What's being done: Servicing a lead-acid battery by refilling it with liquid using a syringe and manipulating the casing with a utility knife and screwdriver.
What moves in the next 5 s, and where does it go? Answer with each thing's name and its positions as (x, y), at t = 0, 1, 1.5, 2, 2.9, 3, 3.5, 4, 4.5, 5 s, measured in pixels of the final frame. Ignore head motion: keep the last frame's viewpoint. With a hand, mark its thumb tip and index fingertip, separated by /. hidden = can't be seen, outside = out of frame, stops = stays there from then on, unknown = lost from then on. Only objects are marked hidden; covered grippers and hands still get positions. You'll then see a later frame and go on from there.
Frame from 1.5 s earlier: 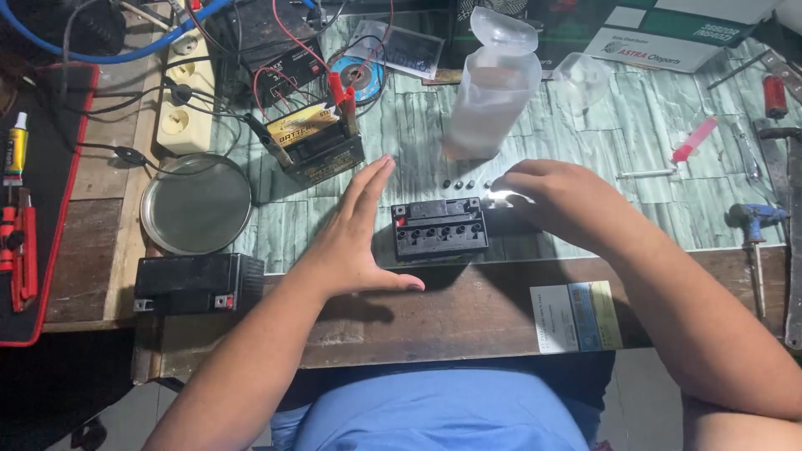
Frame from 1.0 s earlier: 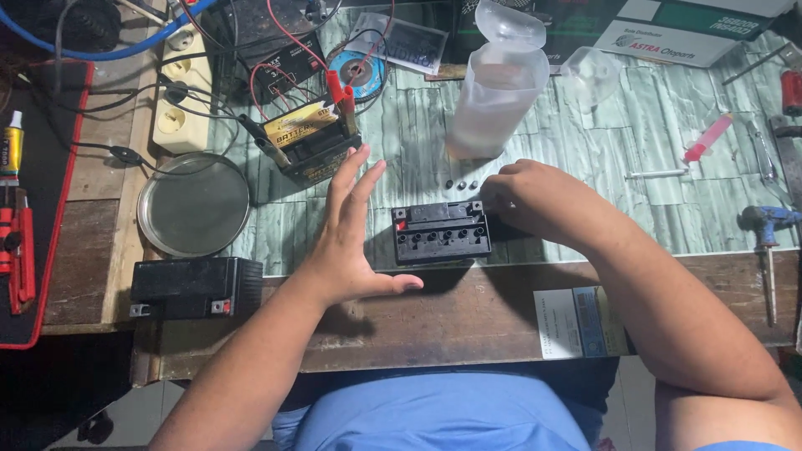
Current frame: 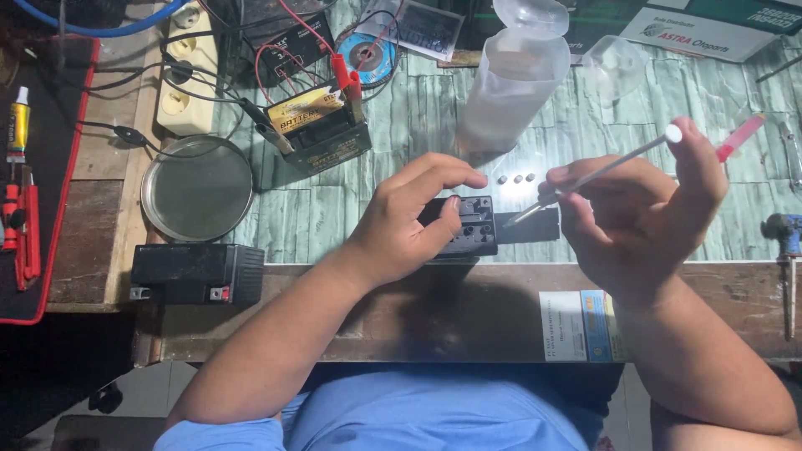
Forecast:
small black battery with open cell ports: (461, 227) (461, 227) (446, 226) (441, 223) (453, 221) (453, 221) (459, 224) (473, 233) stops
thin syringe with white plunger: (583, 182) (524, 211) (530, 215) (527, 217) (565, 198) (593, 169) (702, 106) (500, 184) (526, 187) (526, 187)
left hand: (457, 199)/(479, 185) (408, 189)/(439, 169) (433, 222)/(442, 201) (416, 200)/(434, 191) (443, 219)/(454, 194) (443, 215)/(452, 194) (444, 205)/(453, 187) (445, 208)/(456, 187) (447, 212)/(456, 196) (447, 213)/(456, 197)
right hand: (569, 189)/(674, 141) (510, 227)/(554, 178) (510, 227)/(548, 166) (497, 240)/(495, 205) (529, 219)/(530, 198) (553, 197)/(559, 177) (679, 117)/(684, 106) (556, 193)/(550, 187) outside (777, 157)/outside

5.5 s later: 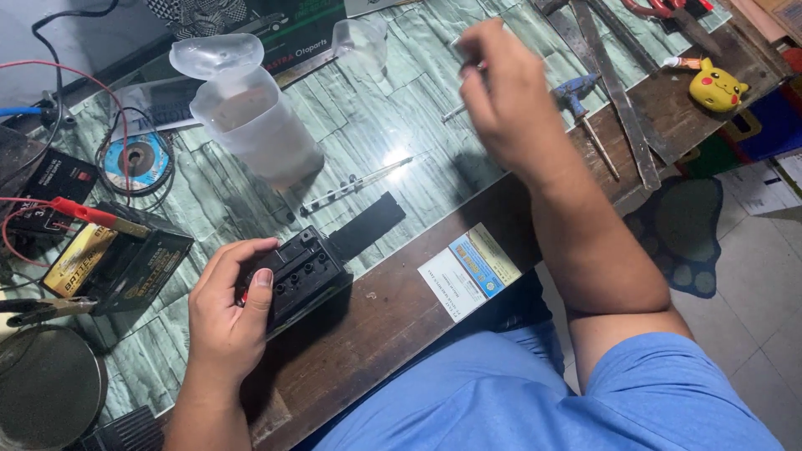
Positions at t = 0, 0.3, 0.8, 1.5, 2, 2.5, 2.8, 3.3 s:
dark metal tweezer-like tool: (464, 53) (397, 164) (335, 228) (332, 241) (324, 239) (321, 244) (313, 250) (310, 251)
left hand: (264, 273)/(272, 246) (262, 268)/(274, 248) (298, 320)/(250, 243) (312, 310)/(262, 254) stops
right hand: (469, 70)/(463, 54) (398, 182)/(393, 163) (358, 226)/(335, 222) (358, 235)/(333, 229) (342, 233)/(332, 229) (334, 237)/(331, 236) (327, 243)/(325, 241) (321, 244)/(322, 243)

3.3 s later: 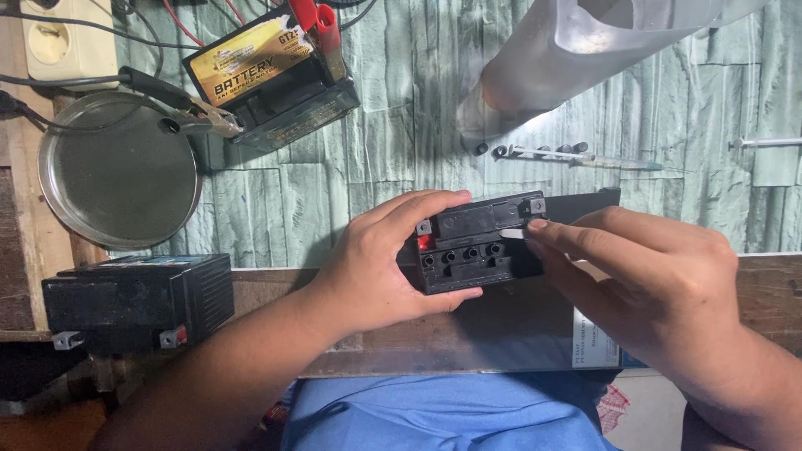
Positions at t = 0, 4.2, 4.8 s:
dark metal tweezer-like tool: (520, 234) (669, 98) (666, 128)
left hand: (479, 297)/(468, 200) outside outside
right hand: (539, 235)/(548, 239) (655, 113)/(674, 94) (651, 145)/(670, 117)

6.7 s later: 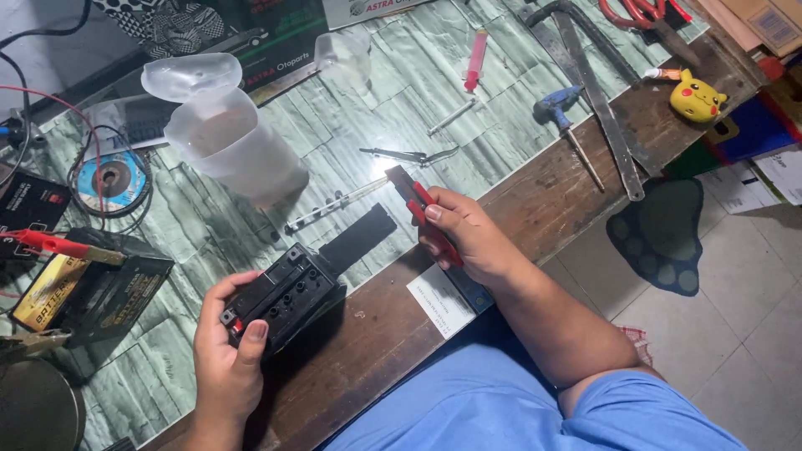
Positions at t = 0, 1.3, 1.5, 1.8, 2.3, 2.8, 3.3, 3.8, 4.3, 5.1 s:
small black battery with open cell ports: (282, 301) (300, 314) (303, 312) (315, 307) (317, 309) stops
red utility knife: (424, 215) (359, 278) (370, 264) (370, 267) (378, 267) (392, 264) (389, 267) (390, 264) (365, 277) (352, 284)
left hand: (261, 321)/(256, 279) (318, 353)/(273, 284) (307, 366)/(266, 283) (306, 363)/(282, 283) (308, 359)/(278, 284) (308, 355)/(278, 284) stops
right hand: (426, 208)/(422, 224) (388, 288)/(364, 263) (397, 268)/(370, 249) (396, 276)/(375, 242) (409, 283)/(381, 244) (411, 273)/(400, 243) (421, 282)/(391, 245) (424, 277)/(395, 238) (393, 291)/(371, 256) (375, 294)/(361, 266)

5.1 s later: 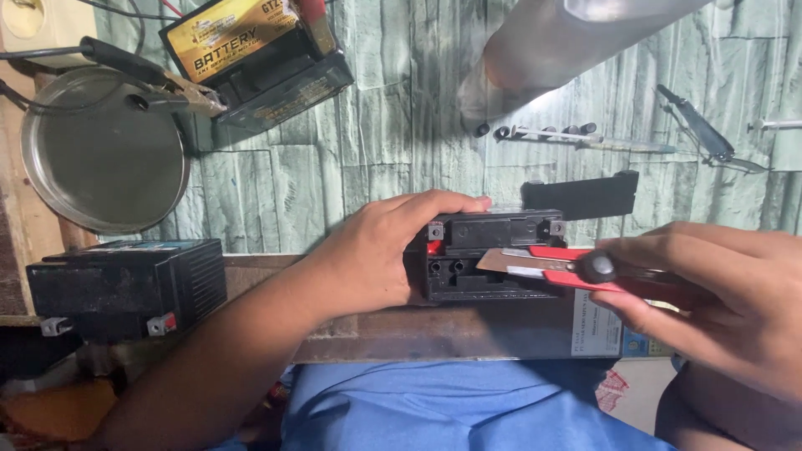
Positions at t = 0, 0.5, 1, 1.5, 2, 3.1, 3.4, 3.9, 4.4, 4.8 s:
small black battery with open cell ports: (495, 257) (493, 256) (493, 256) (494, 258) (492, 259) (492, 257) (493, 257) (492, 261) (501, 269) (520, 279)
red utility knife: (571, 267) (593, 265) (587, 267) (558, 268) (544, 266) (587, 262) (563, 264) (579, 257) (639, 218) (714, 157)
left hand: (456, 291)/(480, 209) (452, 291)/(478, 209) (452, 291)/(478, 210) (454, 291)/(477, 210) (456, 290)/(478, 209) (451, 295)/(475, 208) (450, 293)/(476, 209) (452, 304)/(480, 209) (495, 259)/(488, 244) (406, 267)/(441, 280)
right hand: (602, 304)/(601, 256) (625, 305)/(622, 248) (623, 311)/(619, 255) (588, 300)/(593, 271) (579, 300)/(584, 268) (631, 297)/(622, 245) (612, 297)/(594, 238) (605, 290)/(594, 237) (685, 232)/(659, 189) (778, 175)/(719, 141)

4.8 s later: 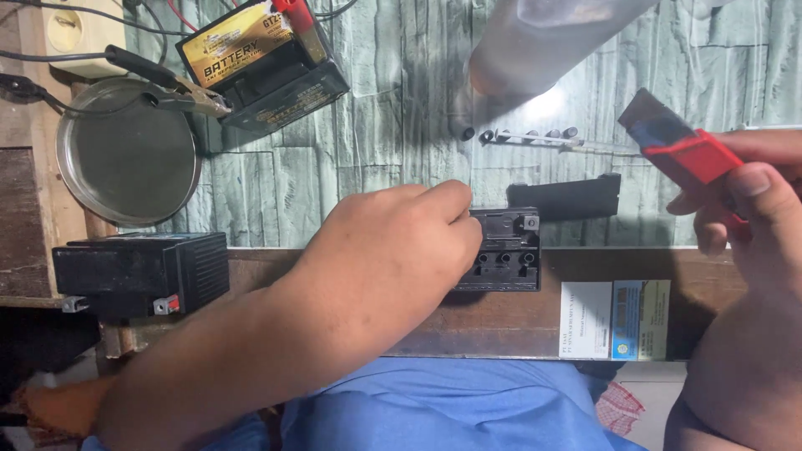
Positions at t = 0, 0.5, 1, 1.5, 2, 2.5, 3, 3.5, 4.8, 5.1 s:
red utility knife: (689, 157) (673, 144) (670, 138) (668, 136) (679, 137) (683, 143) (668, 154) (662, 156) (663, 148) (663, 148)
left hand: (391, 256)/(421, 267) (451, 226)/(442, 264) (383, 242)/(376, 249) (346, 221)/(367, 225) (278, 236)/(289, 230) (341, 216)/(373, 199) (418, 235)/(420, 271) (430, 237)/(428, 279) (326, 228)/(328, 231) (289, 212)/(291, 218)
right hand: (747, 172)/(696, 142) (728, 158)/(690, 139) (719, 149)/(681, 130) (720, 148)/(676, 131) (732, 151)/(688, 134) (729, 150)/(685, 146) (720, 167)/(680, 142) (714, 167)/(667, 142) (713, 158)/(663, 139) (713, 160)/(663, 140)

